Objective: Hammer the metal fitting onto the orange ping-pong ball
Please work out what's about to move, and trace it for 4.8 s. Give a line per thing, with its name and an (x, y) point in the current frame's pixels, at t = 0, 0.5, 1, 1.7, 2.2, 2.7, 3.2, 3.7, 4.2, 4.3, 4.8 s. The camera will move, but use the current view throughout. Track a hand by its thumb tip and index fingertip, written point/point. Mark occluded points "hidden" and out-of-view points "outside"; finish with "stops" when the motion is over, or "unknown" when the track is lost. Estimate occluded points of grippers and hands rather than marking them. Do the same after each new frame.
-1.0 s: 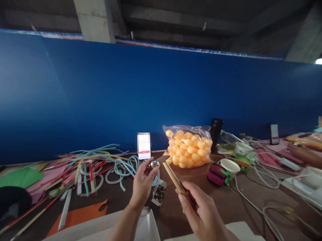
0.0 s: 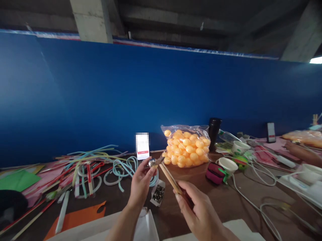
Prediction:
small wooden-handled hammer: (173, 182) (172, 183) (172, 183) (173, 179) (171, 184) (172, 183) (172, 183) (172, 184) (180, 182) (180, 183) (182, 187)
right hand: (179, 196)/(174, 184) (180, 198)/(175, 185) (180, 198)/(174, 185) (178, 193)/(174, 182) (177, 197)/(172, 184) (178, 198)/(172, 185) (178, 197)/(174, 183) (179, 201)/(174, 185) (185, 191)/(180, 181) (186, 194)/(180, 183) (191, 197)/(183, 187)

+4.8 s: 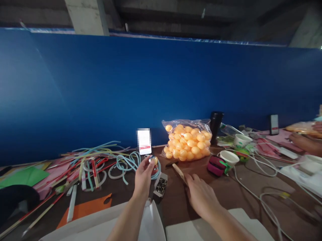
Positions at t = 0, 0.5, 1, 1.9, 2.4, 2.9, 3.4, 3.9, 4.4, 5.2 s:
orange ping-pong ball studded with metal tacks: (153, 161) (153, 161) (154, 161) (153, 161) (157, 160) (159, 161) (161, 162) stops
small metal tack: hidden hidden hidden (164, 170) (168, 164) (169, 162) (165, 163) stops
left hand: (155, 159)/(152, 156) (154, 160)/(152, 156) (155, 159)/(153, 155) (154, 159)/(153, 155) (156, 161)/(156, 156) (157, 163)/(158, 158) (159, 163)/(161, 157) (161, 165)/(162, 156) stops
right hand: (194, 188)/(185, 180) (178, 181)/(173, 178) (164, 181)/(162, 181) (165, 169)/(164, 173) (169, 162)/(168, 165) (171, 160)/(171, 163) (167, 164)/(167, 163) (167, 165)/(166, 163) (168, 164)/(169, 165) (168, 164)/(169, 165)

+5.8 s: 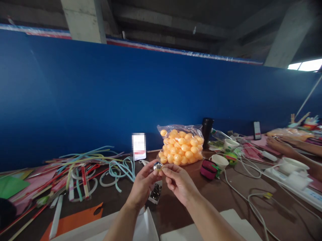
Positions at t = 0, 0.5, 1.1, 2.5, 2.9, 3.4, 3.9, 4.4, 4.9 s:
orange ping-pong ball studded with metal tacks: (158, 167) (159, 168) (159, 169) (150, 166) (149, 165) (147, 165) (150, 165) stops
small wooden-handled hammer: hidden hidden hidden (181, 188) (177, 186) (177, 174) (170, 181) stops
left hand: (158, 170)/(158, 160) (158, 171)/(159, 161) (159, 172)/(159, 162) (147, 168)/(149, 158) (146, 168)/(147, 159) (147, 166)/(145, 159) (149, 166)/(147, 158) stops
right hand: (163, 169)/(163, 170) (163, 169)/(165, 171) (163, 168)/(165, 172) (178, 191)/(178, 185) (184, 195)/(181, 191) (180, 181)/(172, 181) (174, 188)/(172, 197) (173, 188)/(171, 195) (173, 187)/(169, 193)

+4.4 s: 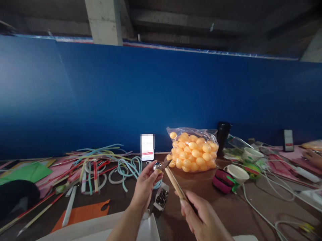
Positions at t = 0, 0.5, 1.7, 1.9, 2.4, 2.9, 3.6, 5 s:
right hand: (180, 198)/(177, 205) (180, 198)/(176, 203) (179, 199)/(179, 211) (184, 196)/(182, 207) (180, 197)/(180, 209) (181, 196)/(183, 211) (180, 197)/(181, 211) (179, 200)/(179, 210)

